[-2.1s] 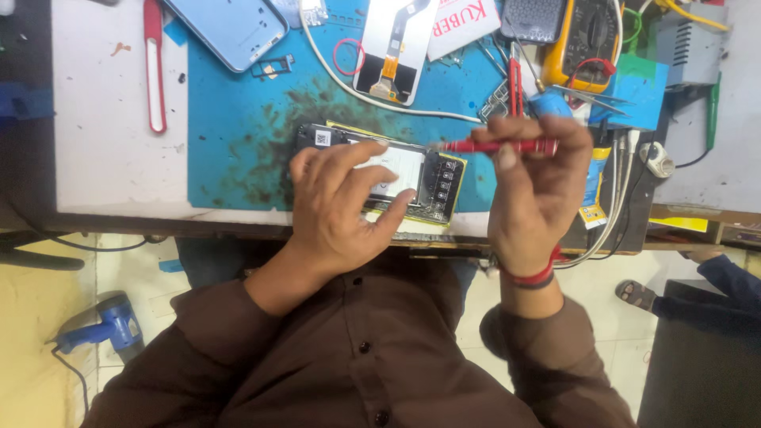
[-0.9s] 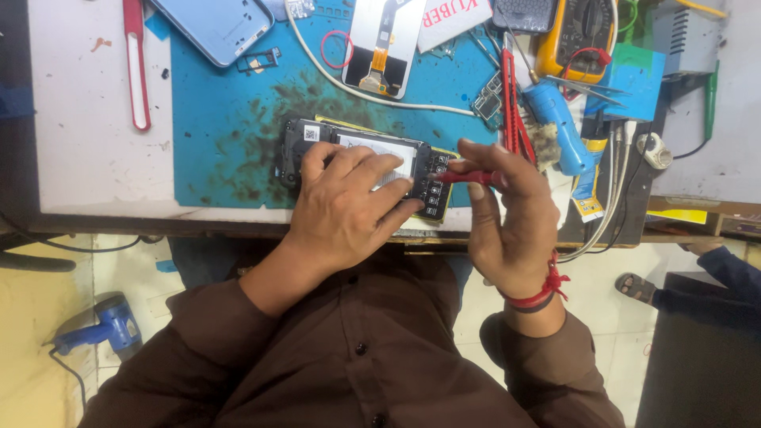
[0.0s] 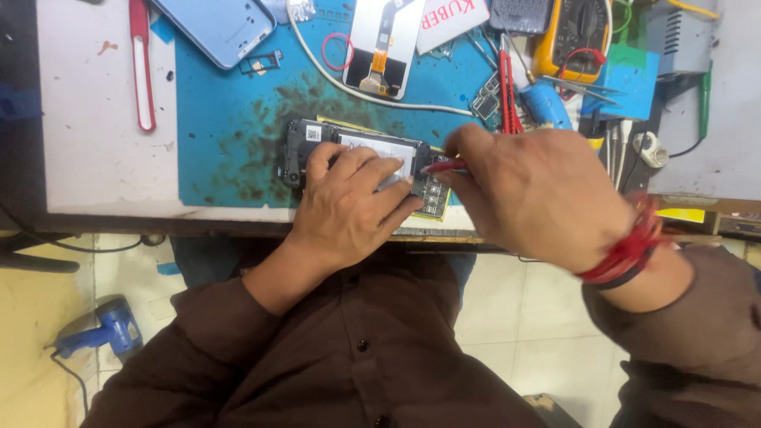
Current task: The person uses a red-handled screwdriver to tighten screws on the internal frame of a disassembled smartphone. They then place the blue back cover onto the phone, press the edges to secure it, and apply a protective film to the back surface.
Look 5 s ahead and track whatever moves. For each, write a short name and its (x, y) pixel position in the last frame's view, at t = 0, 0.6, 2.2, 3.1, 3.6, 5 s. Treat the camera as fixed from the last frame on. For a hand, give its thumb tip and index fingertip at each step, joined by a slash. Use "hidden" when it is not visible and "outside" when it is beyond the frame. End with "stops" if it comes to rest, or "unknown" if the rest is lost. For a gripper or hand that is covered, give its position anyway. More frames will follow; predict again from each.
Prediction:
red-handled screwdriver: (449, 165) (436, 173) hidden (470, 165) (464, 176) (461, 179)
left hand: (416, 203)/(406, 185) (416, 208)/(405, 188) (409, 211)/(401, 196) (403, 188)/(395, 178) (394, 189)/(391, 184) (418, 211)/(406, 173)
right hand: (440, 178)/(467, 162) (439, 188)/(460, 177) unknown

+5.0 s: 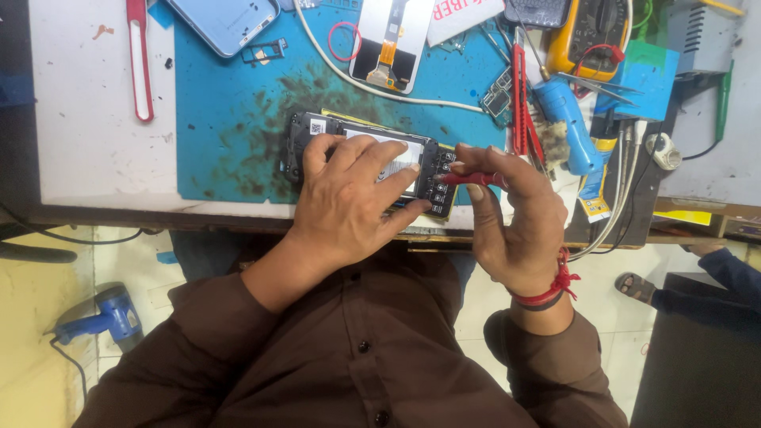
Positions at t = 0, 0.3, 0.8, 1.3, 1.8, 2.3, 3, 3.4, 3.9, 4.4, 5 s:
red-handled screwdriver: (467, 178) (466, 177) (456, 177) (456, 184) (446, 173) outside (449, 37) (459, 105) (467, 108) (426, 103) (283, 74)
left hand: (422, 209)/(410, 170) (422, 208)/(410, 170) (422, 205)/(409, 169) (422, 207)/(409, 171) (422, 207)/(410, 172) (421, 212)/(411, 177) (412, 193)/(396, 171) (388, 133)/(370, 115) (281, 113)/(282, 106) (213, 119)/(217, 90) (249, 132)/(231, 100)
right hand: (475, 183)/(490, 149) (465, 183)/(477, 155) (470, 192)/(489, 180) (464, 192)/(487, 188) (453, 174)/(495, 179) outside (469, 34)/outside (491, 109)/(509, 73) (495, 109)/(513, 78) (443, 105)/(462, 79) (289, 76)/(295, 45)

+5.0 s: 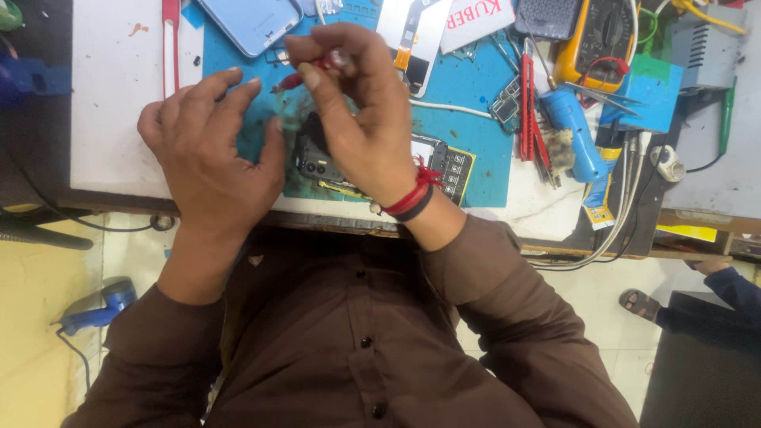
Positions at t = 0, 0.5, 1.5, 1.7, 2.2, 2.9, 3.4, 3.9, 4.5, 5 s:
red-handled screwdriver: (309, 73) (398, 97) (466, 149) (499, 134) (488, 132) (478, 143) (479, 135) (467, 138) (295, 9) (392, 26)
left hand: (270, 128)/(255, 97) (324, 131)/(318, 123) (413, 176)/(404, 155) (433, 207)/(426, 172) (430, 206)/(426, 180) (432, 207)/(431, 182) (432, 207)/(430, 182) (430, 206)/(428, 180) (335, 131)/(296, 83) (329, 115)/(279, 48)
right hand: (314, 75)/(323, 45) (427, 93)/(442, 62) (469, 151)/(488, 111) (506, 135)/(522, 104) (474, 126)/(494, 110) (471, 133)/(501, 131) (475, 140)/(508, 142) (464, 127)/(502, 128) outside (400, 25)/outside

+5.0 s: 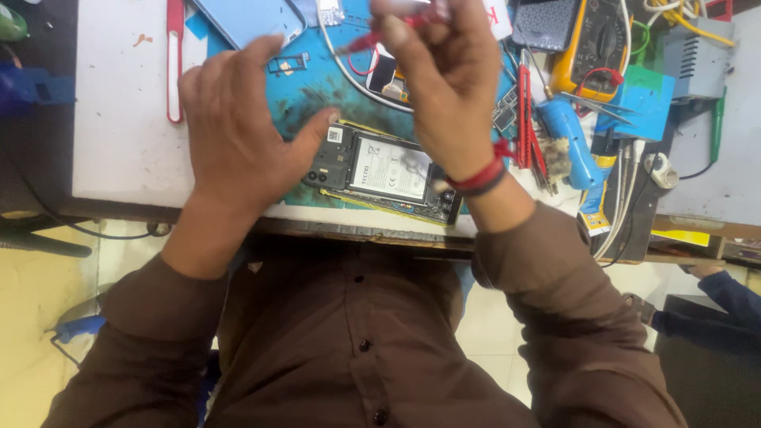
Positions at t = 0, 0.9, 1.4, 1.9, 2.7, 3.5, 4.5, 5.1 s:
red-handled screwdriver: (390, 32) (473, 126) (470, 131) (450, 155) (444, 180) (466, 191) (446, 195) (445, 198)
left hand: (329, 120)/(280, 55) (260, 118)/(259, 107) (236, 129)/(242, 98) (362, 167)/(356, 160) (377, 185)/(378, 176) (408, 205)/(410, 189) stops
right hand: (398, 32)/(407, 0) (497, 117)/(513, 87) (488, 124)/(508, 94) (463, 158)/(496, 127) (435, 180)/(478, 139) (470, 196)/(486, 168) (458, 211)/(487, 204) (457, 211)/(479, 208)

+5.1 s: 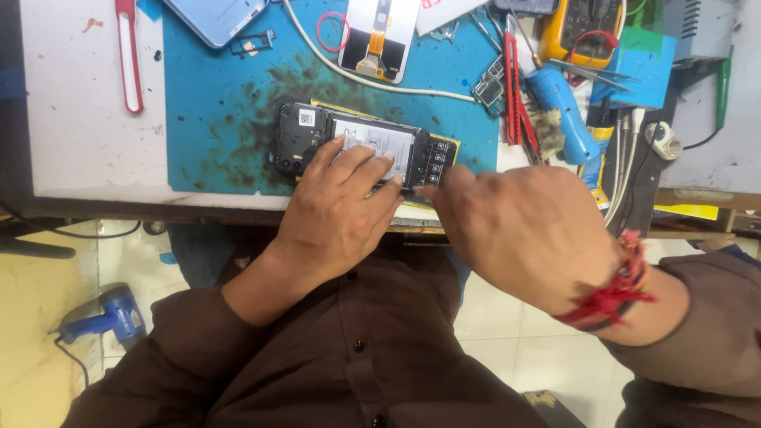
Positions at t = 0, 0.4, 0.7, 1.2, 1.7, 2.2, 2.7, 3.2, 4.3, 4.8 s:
red-handled screwdriver: (428, 191) (424, 193) (454, 173) (424, 85) (279, 67) (266, 88) (380, 28) (305, 2) (372, 109) (393, 149)
opened black smartphone with exposed battery: (352, 145) (352, 145) (352, 145) (379, 153) (368, 151) stops
left hand: (395, 201)/(395, 179) (393, 206)/(400, 179) (394, 206)/(397, 174) (374, 193)/(349, 121) (250, 158)/(223, 156) (235, 148)/(176, 126) (269, 114)/(257, 118) (257, 111)/(238, 99) (311, 126)/(306, 121) (367, 183)/(335, 94)
right hand: (441, 205)/(465, 201) (435, 200)/(464, 201) (432, 180)/(463, 175) (431, 97)/(462, 66) (283, 72)/(288, 44) (274, 88)/(280, 58) (381, 29)/(398, 11) outside (375, 115)/(394, 89) (400, 152)/(403, 107)

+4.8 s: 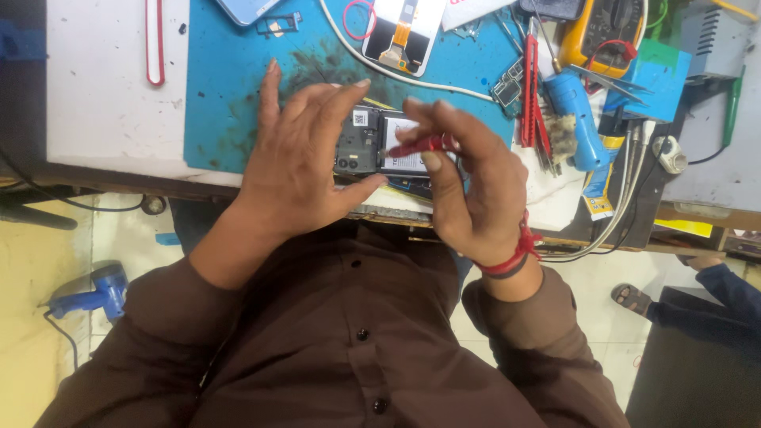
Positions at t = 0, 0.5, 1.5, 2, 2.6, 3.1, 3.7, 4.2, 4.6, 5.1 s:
red-handled screwdriver: (422, 145) (403, 165) hidden hidden (421, 106) outside (426, 90) (424, 109) (409, 129) (407, 98)
left hand: (383, 178)/(361, 85) (382, 175)/(364, 85) (372, 178)/(373, 96) (380, 180)/(377, 96) (384, 185)/(374, 102) (386, 191)/(375, 106) (359, 154)/(347, 118) (355, 144)/(350, 131) (353, 147)/(351, 134) (393, 180)/(328, 50)
right hand: (427, 148)/(438, 103) (408, 169)/(405, 136) (384, 190)/(417, 179) (380, 182)/(407, 173) (382, 124)/(410, 117) outside (438, 65)/(461, 33) (432, 100)/(461, 81) (403, 131)/(443, 88) (410, 101)/(428, 53)

